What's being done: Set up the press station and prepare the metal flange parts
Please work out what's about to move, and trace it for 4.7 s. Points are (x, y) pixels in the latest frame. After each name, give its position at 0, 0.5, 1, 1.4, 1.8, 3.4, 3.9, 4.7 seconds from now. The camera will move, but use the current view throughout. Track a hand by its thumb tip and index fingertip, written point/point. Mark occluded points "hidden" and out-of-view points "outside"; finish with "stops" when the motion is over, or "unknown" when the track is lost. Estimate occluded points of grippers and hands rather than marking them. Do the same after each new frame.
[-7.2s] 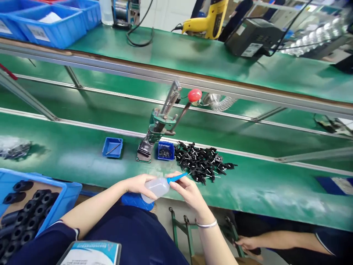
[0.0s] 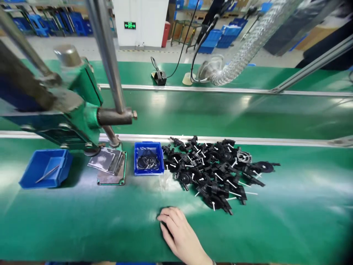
stack of black rectangular blocks: (106, 160) (106, 160) (106, 160) (108, 157) (106, 159) (122, 163) (115, 168) (110, 185)
right hand: (164, 226)/(158, 220) (166, 221)/(160, 220) (167, 218)/(163, 218) (168, 216)/(164, 217) (168, 214)/(164, 215) unknown

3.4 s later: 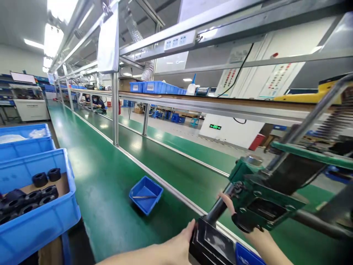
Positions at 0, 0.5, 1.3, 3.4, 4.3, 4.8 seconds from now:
stack of black rectangular blocks: (212, 244) (213, 242) (215, 251) stops
green clipboard with papers: (108, 43) (108, 43) (108, 43) (108, 43) (100, 22) (93, 14)
left hand: outside/(191, 217) (206, 262)/(200, 218) outside/(183, 227) (102, 120)/(111, 128) (101, 67)/(109, 69) (99, 62)/(101, 58)

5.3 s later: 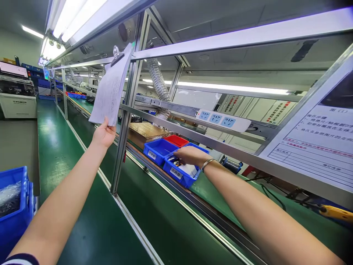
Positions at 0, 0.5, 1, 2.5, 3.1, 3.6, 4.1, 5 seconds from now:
green clipboard with papers: (112, 90) (80, 137) outside outside outside outside outside outside
left hand: (107, 118)/(108, 113) (80, 174)/(81, 163) outside unknown
right hand: (182, 159)/(179, 160) (187, 148)/(190, 152) outside unknown

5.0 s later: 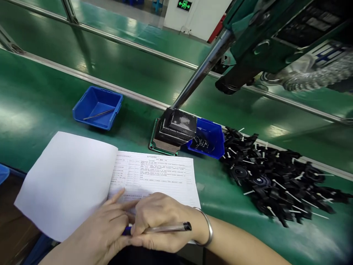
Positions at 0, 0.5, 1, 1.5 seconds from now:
green clipboard with papers: (152, 184) (158, 199) (163, 200) (162, 198)
ballpoint pen: (160, 229) (162, 166) (153, 170) (168, 169)
blue pen cap: (127, 230) (138, 213) stops
left hand: (127, 234)/(136, 229) (139, 217)/(131, 213) (139, 217)/(132, 209) (138, 216)/(130, 212)
right hand: (137, 248)/(144, 245) (141, 162)/(146, 163) (134, 166)/(140, 168) (146, 165)/(150, 167)

